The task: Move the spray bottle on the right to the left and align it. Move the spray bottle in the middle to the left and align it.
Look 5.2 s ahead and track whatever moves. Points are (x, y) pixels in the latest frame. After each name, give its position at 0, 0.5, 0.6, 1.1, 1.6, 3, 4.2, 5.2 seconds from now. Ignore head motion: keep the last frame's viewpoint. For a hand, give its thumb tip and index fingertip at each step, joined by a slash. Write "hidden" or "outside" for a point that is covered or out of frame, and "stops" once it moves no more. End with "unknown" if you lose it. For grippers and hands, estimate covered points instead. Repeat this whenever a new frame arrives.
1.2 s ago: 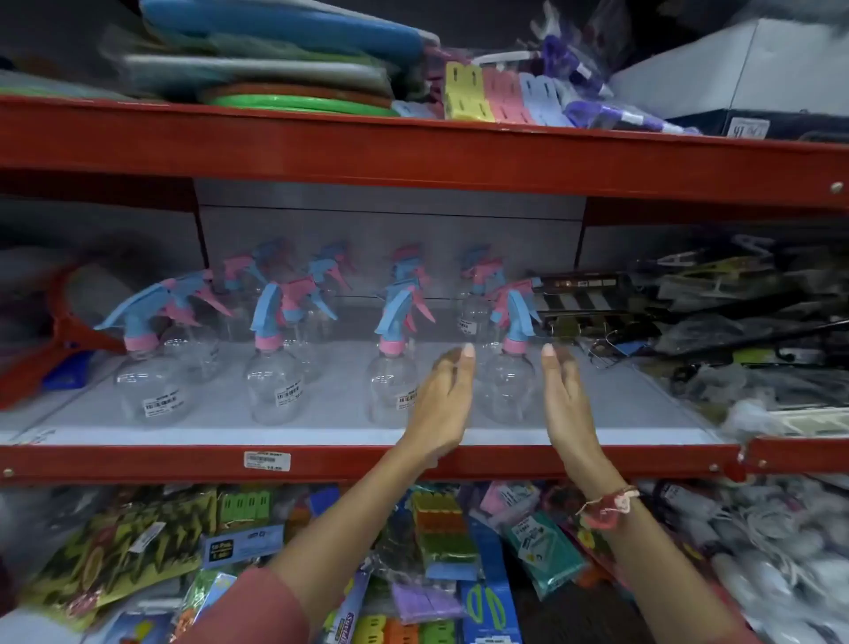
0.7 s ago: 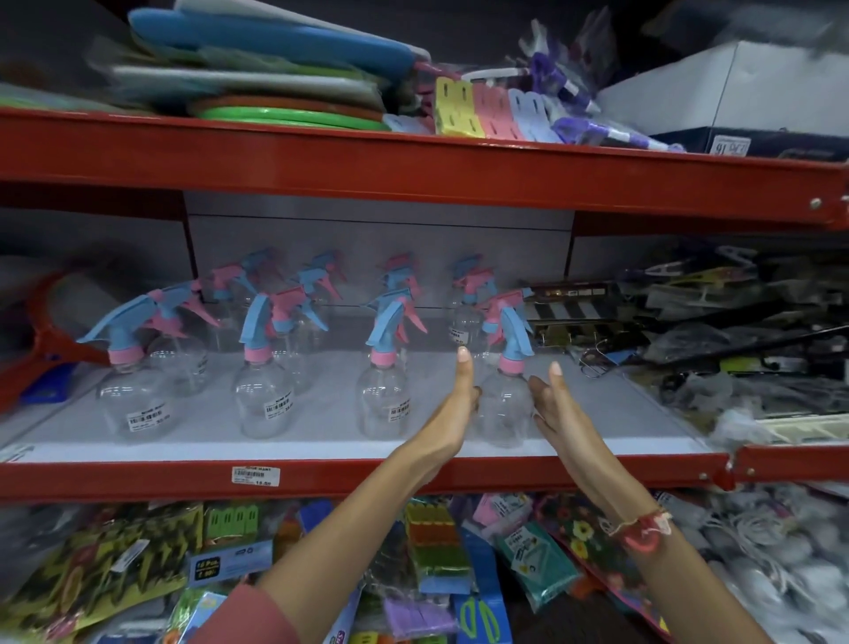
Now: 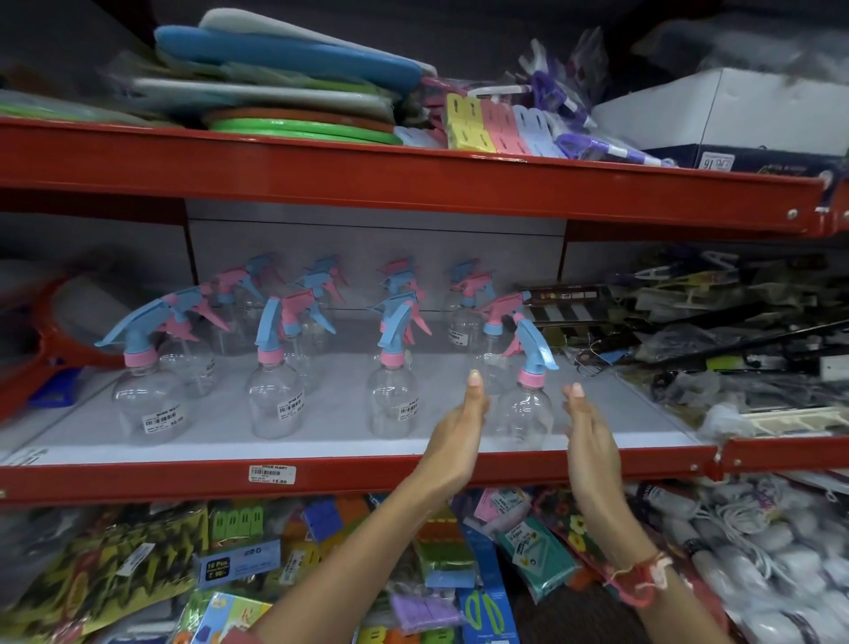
clear spray bottle with blue and pink nozzle: (393, 381) (393, 381) (392, 382) (392, 396) stops
clear spray bottle with blue and pink nozzle: (275, 378) (275, 378) (275, 378) (275, 378) (275, 378) (262, 400) (251, 399) (251, 399)
clear spray bottle with blue and pink nozzle: (147, 382) (147, 382) (147, 382) (147, 382) (147, 382) (147, 382) (128, 397) (115, 402)
left hand: (481, 371)/(495, 393) (344, 360)/(349, 361) (347, 351)/(357, 361) (329, 380)/(358, 390) (300, 390)/(350, 394) (151, 371)/(223, 394) outside/(99, 400) outside/(91, 404)
right hand: (579, 390)/(558, 386) (431, 365)/(427, 366) (419, 360)/(417, 365) (432, 383)/(418, 388) (434, 392)/(415, 381) (290, 376)/(292, 388) (119, 379)/(163, 388) (115, 379)/(161, 394)

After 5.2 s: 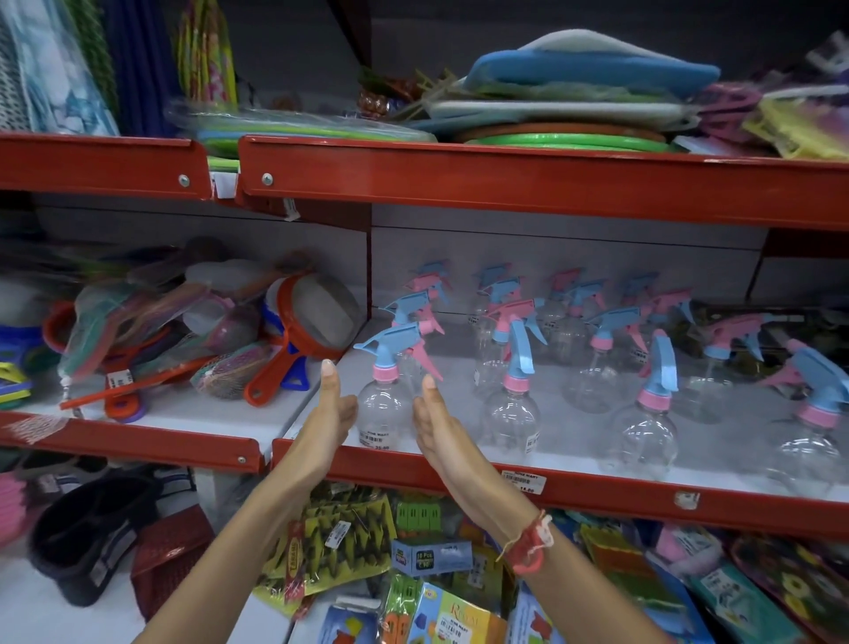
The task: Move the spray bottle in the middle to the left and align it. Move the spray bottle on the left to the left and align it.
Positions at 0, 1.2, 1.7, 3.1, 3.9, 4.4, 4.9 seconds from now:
left hand: (333, 362)/(358, 395) (484, 398)/(500, 427) (490, 365)/(510, 412) (656, 405)/(629, 426) (659, 397)/(625, 403) (835, 432)/(829, 472) outside/(772, 427)
right hand: (424, 378)/(414, 391) (552, 375)/(509, 395) (568, 392)/(531, 408) (719, 396)/(661, 407) (789, 431)/(700, 432) outside/(807, 411) outside/(822, 437)

